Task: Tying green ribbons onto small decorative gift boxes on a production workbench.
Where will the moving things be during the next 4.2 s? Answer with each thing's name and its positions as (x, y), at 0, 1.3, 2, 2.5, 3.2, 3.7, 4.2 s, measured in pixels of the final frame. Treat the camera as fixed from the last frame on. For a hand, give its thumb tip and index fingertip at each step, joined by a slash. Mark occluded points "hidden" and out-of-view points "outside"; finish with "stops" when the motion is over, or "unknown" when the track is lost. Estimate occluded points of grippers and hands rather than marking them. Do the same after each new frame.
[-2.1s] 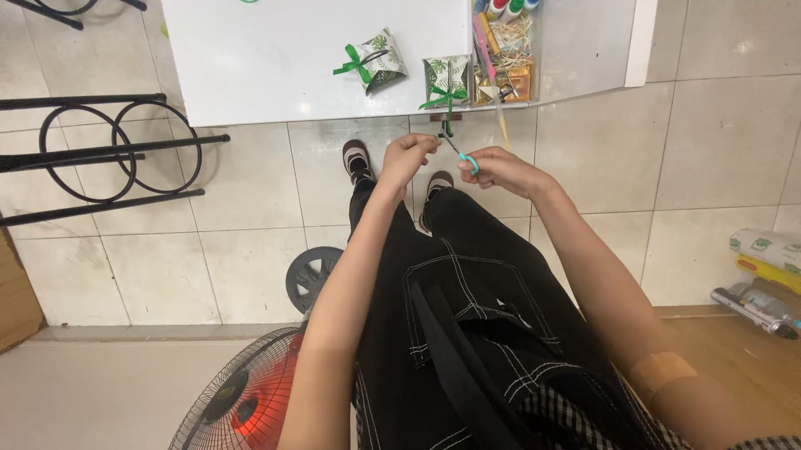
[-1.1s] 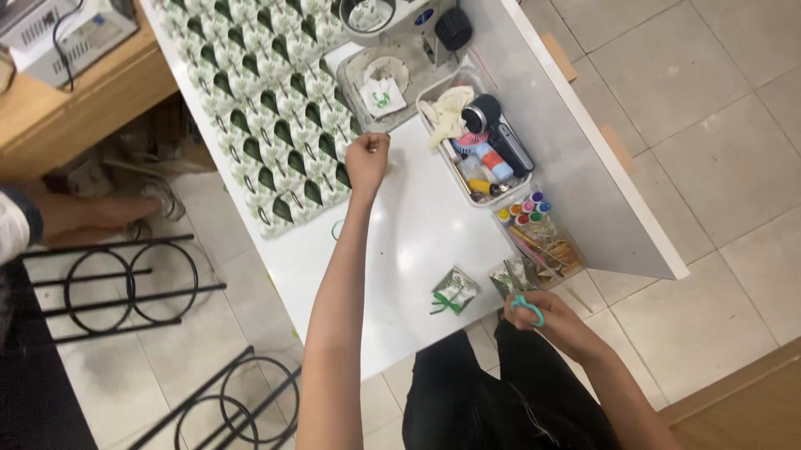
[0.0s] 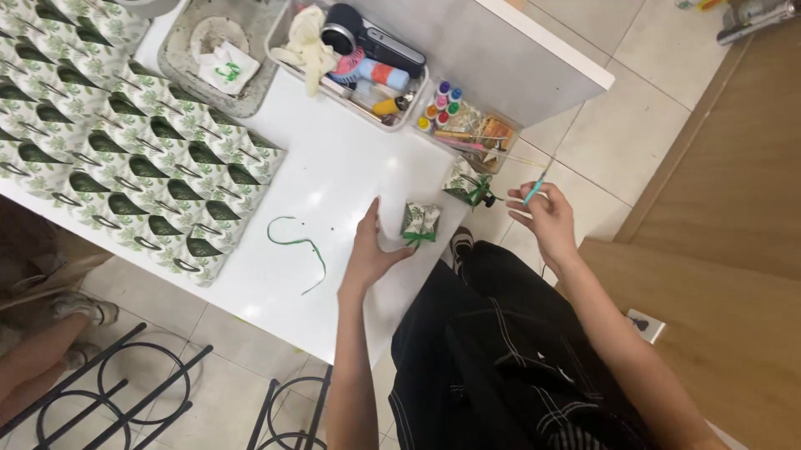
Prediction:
small teal-handled scissors: (537, 186) (545, 190) (540, 190) (485, 212) (401, 221) (400, 198) (439, 185)
leaf-print gift box with green bow: (421, 222) (416, 220) (411, 236) (508, 162) stops
length of green ribbon: (307, 241) (307, 241) (307, 241) (307, 241) (307, 241) (307, 241) (348, 187)
left hand: (412, 253)/(381, 197) (439, 236)/(402, 211) (448, 249)/(391, 234) (346, 421)/(327, 400) (86, 352)/(94, 367) (101, 309)/(100, 317) (279, 231)/(267, 233)
right hand: (528, 193)/(523, 188) (542, 199)/(536, 203) (540, 197)/(533, 202) (482, 225)/(478, 223) (396, 243)/(405, 241) (404, 213)/(405, 208) (369, 198)/(381, 193)

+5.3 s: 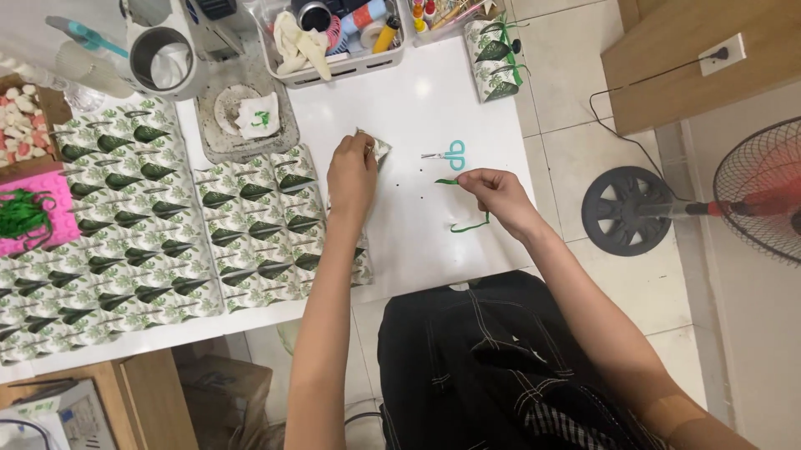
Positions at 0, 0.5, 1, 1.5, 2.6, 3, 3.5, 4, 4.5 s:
length of green ribbon: (476, 200) (493, 202) (487, 208) (458, 205) (455, 198) (452, 187) (426, 203) (413, 201) (421, 188)
leaf-print gift box: (372, 149) (440, 203) (434, 208) (438, 205) (430, 206) (423, 194) (408, 200) stops
leaf-print gift box: (331, 217) (331, 217) (340, 201) (346, 203) stops
left hand: (369, 155)/(369, 143) (438, 205)/(429, 194) (350, 200)/(348, 181) (434, 223)/(430, 199) (400, 204)/(404, 214) (417, 197)/(421, 198) (400, 197)/(397, 184) (369, 174)/(372, 169) (416, 199)/(415, 180)
right hand: (462, 181)/(457, 186) (477, 181)/(473, 189) (471, 190)/(466, 197) (450, 197)/(448, 200) (498, 192)/(488, 190) (475, 184)/(469, 175) (450, 185)/(458, 175) (449, 209)/(445, 206) (460, 186)/(456, 165)

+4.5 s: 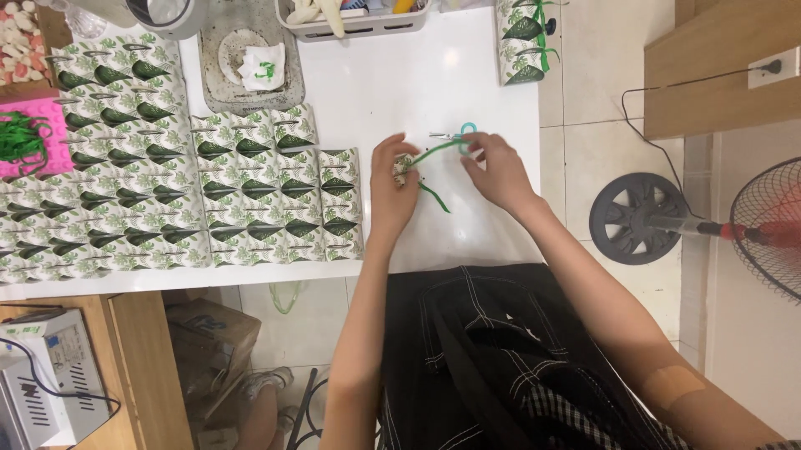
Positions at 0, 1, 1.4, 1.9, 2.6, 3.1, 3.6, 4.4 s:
length of green ribbon: (419, 160) (418, 170) (429, 167) (435, 175) (427, 173) (423, 178) (420, 177) (417, 180)
left hand: (412, 171)/(414, 151) (412, 214)/(429, 188) (425, 199)/(427, 195) (425, 191)/(428, 185) (435, 192)/(432, 184) (419, 178)/(419, 177) (409, 172)/(415, 174) (420, 219)/(418, 212)
right hand: (461, 165)/(461, 142) (476, 176)/(470, 153) (470, 169)/(472, 164) (469, 181)/(472, 178) (450, 162)/(449, 165) (435, 172)/(432, 172) (434, 182)/(431, 184) (431, 185)/(425, 172)

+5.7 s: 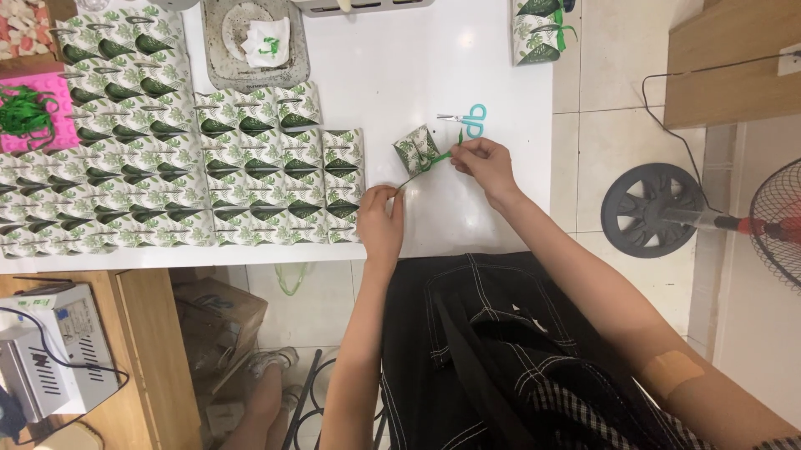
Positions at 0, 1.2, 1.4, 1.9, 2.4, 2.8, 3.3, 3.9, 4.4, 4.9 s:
leaf-print gift box: (417, 150) (421, 150) (422, 150) (423, 149) (428, 152) (429, 154) (432, 156) (429, 157) (426, 160) (424, 154)
left hand: (401, 194)/(395, 196) (379, 181)/(374, 186) (375, 178)/(371, 180) (434, 179)/(411, 162) (419, 172)/(412, 167) (414, 180)/(404, 168) (433, 183)/(427, 188) (435, 182)/(416, 173) (420, 182)/(426, 181) (414, 177)/(420, 178)
right hand: (456, 149)/(456, 151) (473, 138)/(477, 143) (476, 144)/(481, 149) (447, 159)/(454, 147) (452, 169)/(452, 157) (440, 162)/(444, 181) (450, 167)/(447, 177) (450, 173)/(453, 171) stops

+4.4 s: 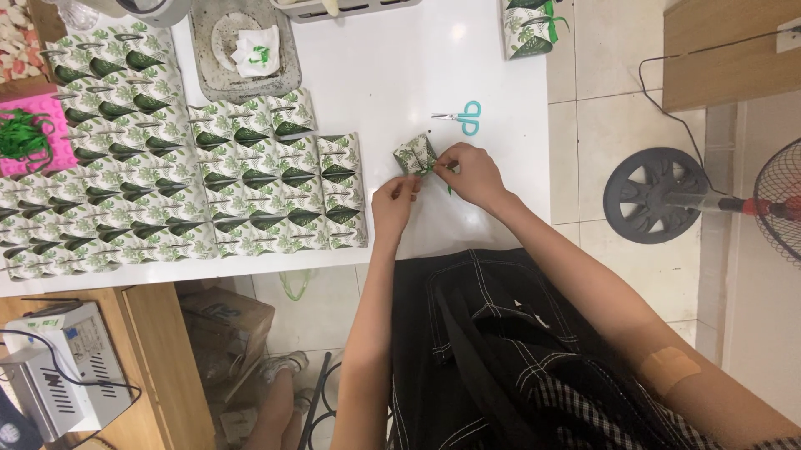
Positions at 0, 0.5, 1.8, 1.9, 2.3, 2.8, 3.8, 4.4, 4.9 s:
left hand: (412, 179)/(418, 178) (404, 175)/(411, 175) (424, 181)/(424, 176) (422, 179)/(423, 174) (419, 174)/(417, 167) (419, 177)/(419, 167) (433, 183)/(429, 172) (431, 186)/(430, 178) (428, 178)/(424, 174)
right hand: (437, 169)/(440, 168) (437, 165)/(440, 166) (441, 175)/(434, 161) (441, 173)/(432, 152) (432, 167)/(426, 162) (436, 169)/(436, 166) (434, 183)/(434, 178) (432, 170)/(433, 171) (428, 166)/(433, 168)

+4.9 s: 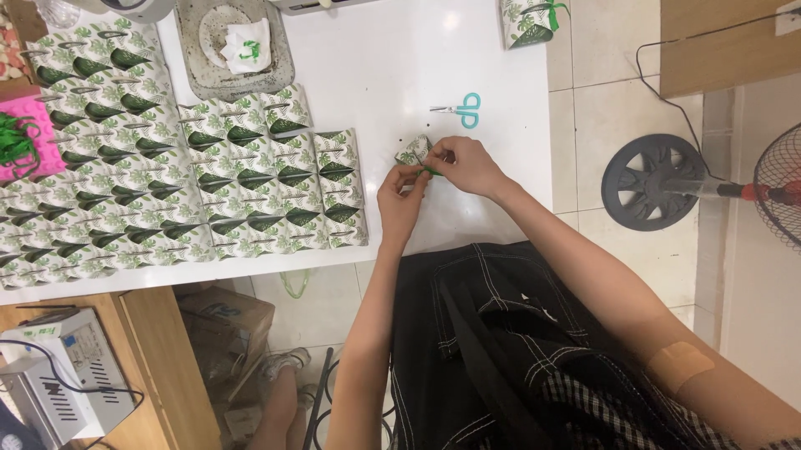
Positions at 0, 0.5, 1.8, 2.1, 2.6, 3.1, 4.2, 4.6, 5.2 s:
left hand: (427, 174)/(423, 171) (422, 178)/(422, 171) (420, 181)/(417, 174) (419, 183)/(417, 182) (426, 185)/(426, 183) (426, 181)/(422, 177) (413, 173)/(408, 171) stops

